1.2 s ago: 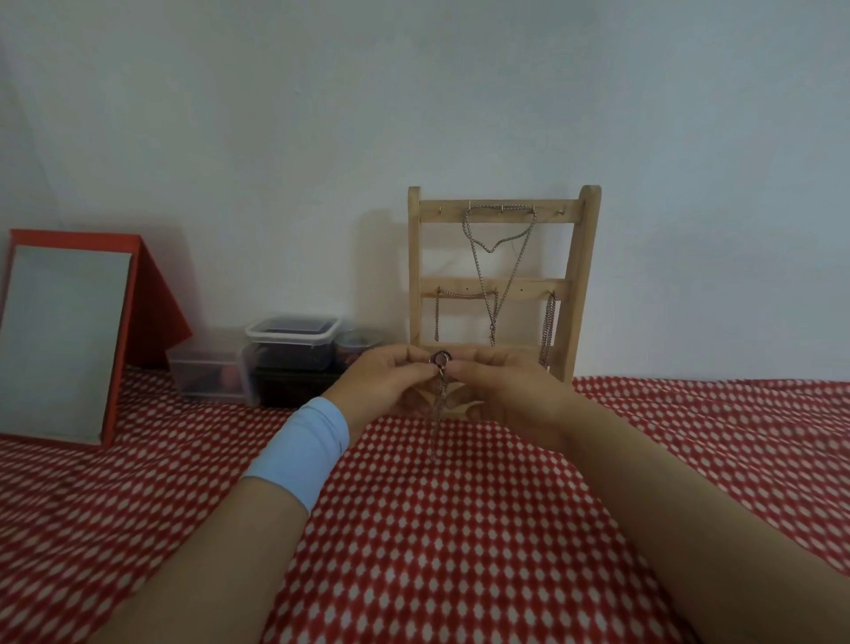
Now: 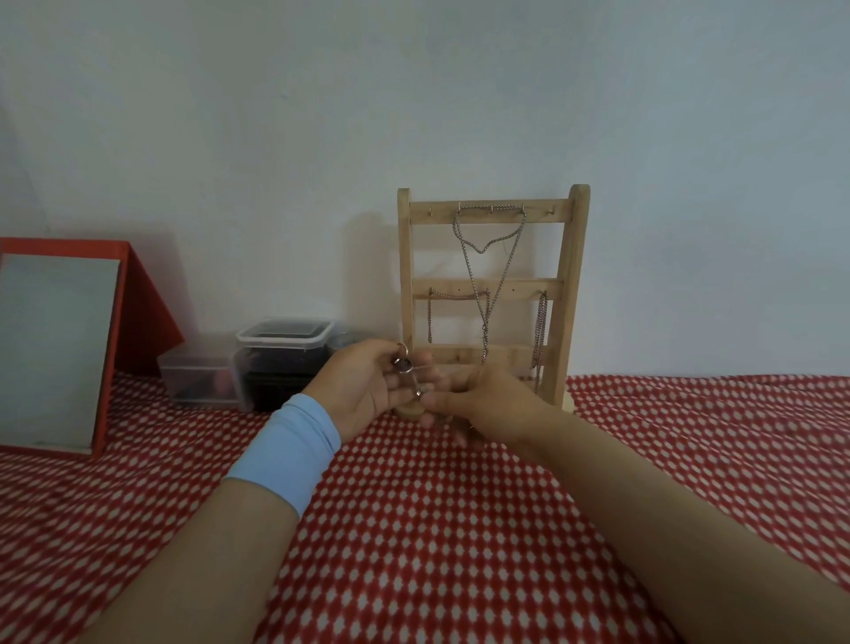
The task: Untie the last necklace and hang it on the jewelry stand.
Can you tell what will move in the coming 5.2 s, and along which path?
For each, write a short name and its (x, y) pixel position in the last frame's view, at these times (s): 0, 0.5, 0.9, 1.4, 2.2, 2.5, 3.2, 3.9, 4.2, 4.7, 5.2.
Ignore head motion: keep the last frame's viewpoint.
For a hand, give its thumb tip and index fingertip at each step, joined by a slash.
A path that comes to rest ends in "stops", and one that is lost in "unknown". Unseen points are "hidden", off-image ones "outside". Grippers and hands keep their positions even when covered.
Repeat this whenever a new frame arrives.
silver chain necklace with ring pendant: (416, 388) (432, 437) (421, 439) (421, 399) (426, 417) (427, 416) (426, 403) (398, 399) (403, 426) (386, 444) (399, 454)
left hand: (405, 347)/(423, 352) (439, 417)/(442, 418) (421, 434)/(427, 432) (387, 416)/(419, 426) (418, 389)/(427, 412) (427, 388)/(410, 428) (418, 381)/(415, 415) (375, 365)/(374, 385) (382, 346)/(379, 364) (369, 329)/(368, 356) (382, 380)/(385, 395)
right hand: (423, 396)/(422, 412) (425, 417)/(429, 422) (423, 425)/(434, 449) (446, 363)/(449, 390) (423, 387)/(427, 408) (430, 405)/(428, 416) (438, 376)/(445, 382) (473, 410)/(454, 394) (463, 447)/(448, 445) (452, 391)/(451, 400) (441, 346)/(459, 379)

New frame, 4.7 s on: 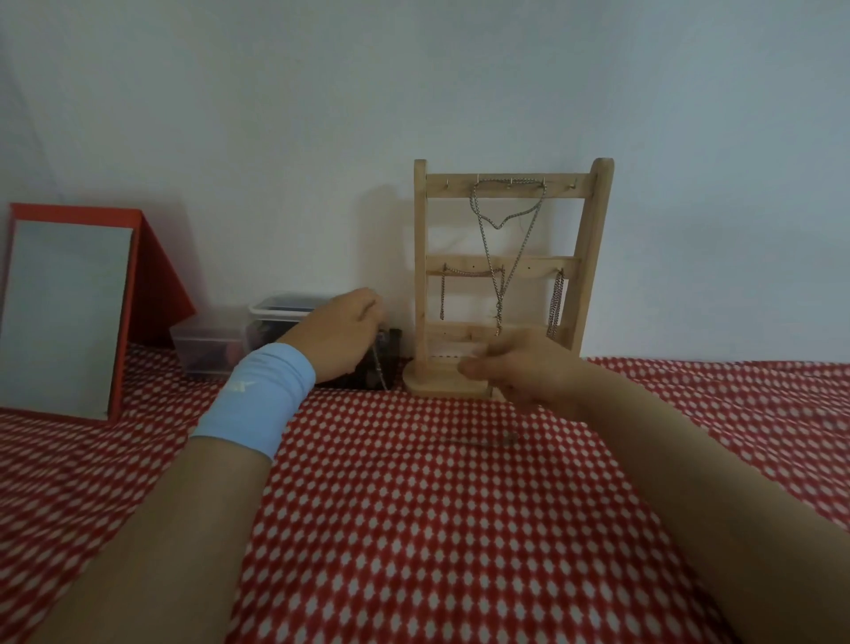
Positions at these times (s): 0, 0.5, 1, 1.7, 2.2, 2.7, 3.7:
silver chain necklace with ring pendant: (398, 418) (411, 428) (426, 295) (477, 349) (508, 311) (575, 280) (568, 297)
left hand: (382, 303)/(382, 330) (395, 355)/(397, 371) (399, 249)/(409, 277) (442, 207)/(453, 200) (537, 214)/(541, 249) (528, 183)/(540, 196) (554, 270)/(556, 283)
right hand: (464, 368)/(463, 377) (456, 322)/(473, 355) (457, 332)/(473, 362) (484, 264)/(455, 266) (519, 223)/(513, 248) (612, 175)/(602, 193) (575, 278)/(572, 297)

